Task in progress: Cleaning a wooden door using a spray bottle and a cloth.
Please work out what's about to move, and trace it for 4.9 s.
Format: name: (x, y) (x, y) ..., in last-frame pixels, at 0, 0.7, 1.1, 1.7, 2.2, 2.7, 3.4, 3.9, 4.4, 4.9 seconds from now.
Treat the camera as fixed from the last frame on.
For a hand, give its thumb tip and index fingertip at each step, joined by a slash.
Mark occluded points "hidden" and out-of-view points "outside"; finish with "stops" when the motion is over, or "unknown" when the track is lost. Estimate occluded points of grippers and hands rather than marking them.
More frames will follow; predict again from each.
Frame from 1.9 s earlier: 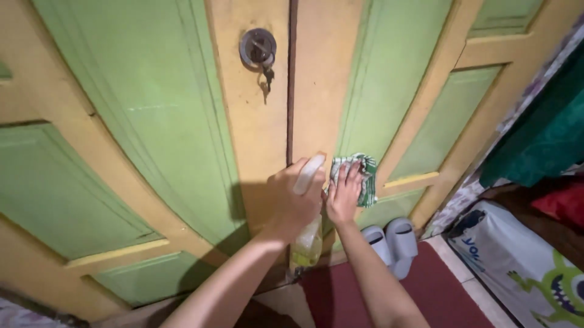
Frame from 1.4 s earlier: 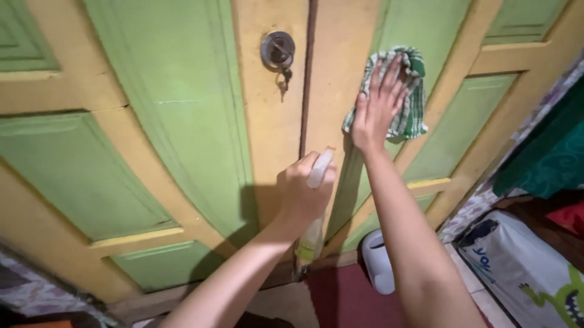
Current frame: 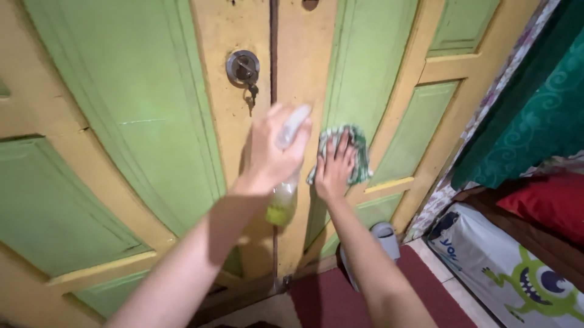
clear spray bottle with yellow-green liquid: (285, 182) (250, 143) (246, 141) (246, 144) (247, 145) (249, 146) (253, 152) (251, 146) stops
green and white checked cloth: (342, 155) (356, 124) (348, 156) (349, 153) (332, 208) (366, 103) (340, 218) (377, 78) (335, 72) (312, 168)
left hand: (306, 122)/(311, 111) (276, 74)/(282, 77) (279, 77)/(282, 79) (279, 82)/(283, 82) (281, 84)/(287, 79) (283, 83)/(287, 80) (288, 91)/(296, 86) (289, 83)/(296, 78) (291, 85)/(297, 80) (289, 84)/(290, 80)
right hand: (319, 156)/(331, 136) (333, 123)/(348, 98) (328, 153)/(347, 131) (326, 148)/(348, 129) (317, 205)/(336, 190) (332, 100)/(360, 77) (322, 215)/(340, 200) (348, 77)/(367, 49) (304, 77)/(319, 42) (289, 172)/(298, 149)

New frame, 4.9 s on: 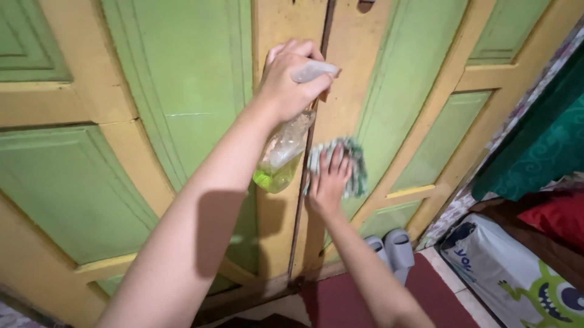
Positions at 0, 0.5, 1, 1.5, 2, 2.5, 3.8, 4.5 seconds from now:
clear spray bottle with yellow-green liquid: (286, 141) (290, 143) (293, 147) (297, 146) (295, 146) (294, 147) (300, 142) (300, 142)
green and white checked cloth: (337, 168) (357, 119) (327, 229) (365, 109) (327, 222) (379, 75) (378, 182) (379, 163)
left hand: (331, 80)/(331, 77) (335, 82)/(336, 78) (344, 81)/(336, 82) (344, 82)/(343, 79) (345, 83)/(340, 80) (342, 82)/(342, 77) stops
right hand: (312, 171)/(323, 148) (328, 120)/(345, 93) (308, 228)/(322, 212) (334, 115)/(350, 86) (310, 219)/(326, 203) (354, 82)/(367, 44) (358, 173)/(384, 163) (364, 162)/(374, 144)

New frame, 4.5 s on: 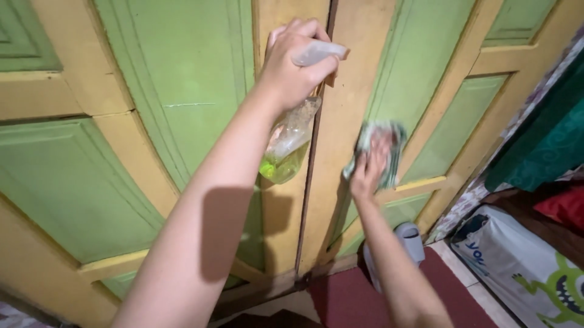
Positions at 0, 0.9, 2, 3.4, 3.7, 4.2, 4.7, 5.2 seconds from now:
clear spray bottle with yellow-green liquid: (292, 129) (280, 131) (224, 116) (209, 187) (232, 198) (241, 192) (244, 167) (225, 167)
green and white checked cloth: (379, 153) (341, 126) (372, 4) (278, 152) (304, 144) (305, 146) (296, 169) (316, 147)
left hand: (338, 63)/(338, 56) (332, 56)/(322, 52) (232, 4)/(238, 40) (225, 123)/(234, 116) (253, 133)/(259, 130) (259, 126)/(264, 124) (263, 101)/(263, 106) (253, 124)/(257, 118)
right hand: (362, 152)/(373, 134) (314, 131)/(320, 102) (352, 30)/outside (247, 153)/(264, 124) (273, 140)/(291, 119) (280, 142)/(294, 122) (253, 177)/(270, 153) (279, 149)/(288, 132)

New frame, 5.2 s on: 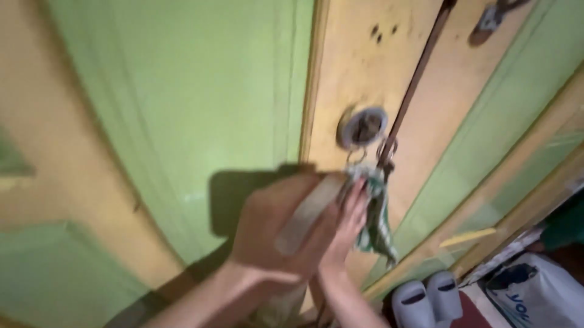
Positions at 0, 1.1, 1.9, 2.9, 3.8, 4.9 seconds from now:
clear spray bottle with yellow-green liquid: (290, 278) outside (291, 317) (271, 315) outside (231, 326)
green and white checked cloth: (371, 211) (384, 184) (380, 234) (351, 251) (339, 262) (326, 256)
left hand: (327, 215)/(330, 203) (347, 254)/(336, 229) (333, 232)/(324, 217) (307, 229)/(298, 220) (302, 236)/(304, 217) (256, 234)/(257, 218)
right hand: (323, 211)/(336, 190) (340, 178)/(389, 143) (338, 228)/(378, 197) (317, 243)/(349, 216) (304, 261)/(324, 234) (286, 247)/(322, 215)

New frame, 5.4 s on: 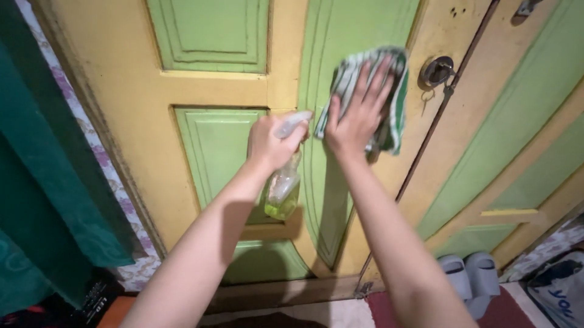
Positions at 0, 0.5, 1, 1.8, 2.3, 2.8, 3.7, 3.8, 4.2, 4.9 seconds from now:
clear spray bottle with yellow-green liquid: (286, 178) (282, 174) (275, 179) (263, 182) (248, 186) (242, 193) (184, 115) (199, 96) (319, 62) outside
green and white checked cloth: (367, 100) (338, 190) (329, 82) (316, 170) (317, 96) (327, 82) (311, 79) (338, 38) (357, 14) (416, 47)
left hand: (306, 123)/(311, 114) (297, 119)/(303, 110) (288, 121)/(287, 117) (273, 126)/(273, 117) (258, 129)/(258, 121) (258, 132)/(261, 126) (197, 0)/(214, 4) outside/(235, 9) outside outside
right hand: (335, 95)/(369, 65) (310, 190)/(330, 168) (293, 88)/(309, 51) (291, 175)/(295, 149) (284, 103)/(294, 63) (295, 83)/(312, 40) (283, 85)/(298, 37) (301, 44)/outside (331, 23)/outside (392, 61)/(408, 12)

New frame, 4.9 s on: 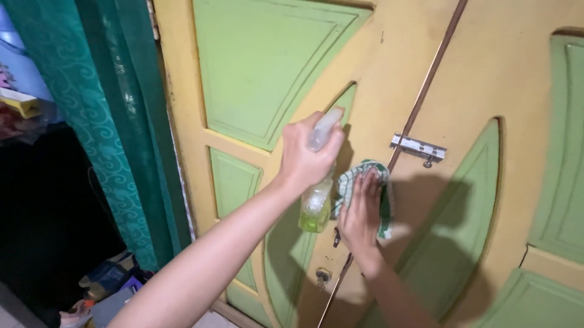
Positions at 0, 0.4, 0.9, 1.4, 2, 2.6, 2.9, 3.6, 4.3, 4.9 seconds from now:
clear spray bottle with yellow-green liquid: (318, 187) (306, 212) (271, 235) (255, 318) (303, 299) (315, 289) (315, 294) (338, 274) (349, 266) (360, 255)
green and white checked cloth: (364, 196) (379, 80) (349, 84) (321, 163) (329, 189) (371, 238) (390, 222) (365, 206) (326, 189) (277, 111)
left hand: (339, 125)/(338, 114) (326, 146)/(322, 141) (288, 165)/(289, 169) (272, 254)/(278, 243) (309, 240)/(310, 234) (333, 241)/(340, 231) (333, 251)/(342, 241) (330, 214)/(342, 204) (364, 199)/(340, 178) (327, 129)/(315, 84)
right hand: (346, 198)/(361, 172) (339, 83)/(373, 42) (320, 90)/(336, 47) (307, 166)/(313, 133) (325, 190)/(315, 161) (363, 235)/(350, 212) (376, 224)/(380, 194) (344, 219)/(346, 190) (349, 266)/(355, 190) (353, 206)/(354, 182)

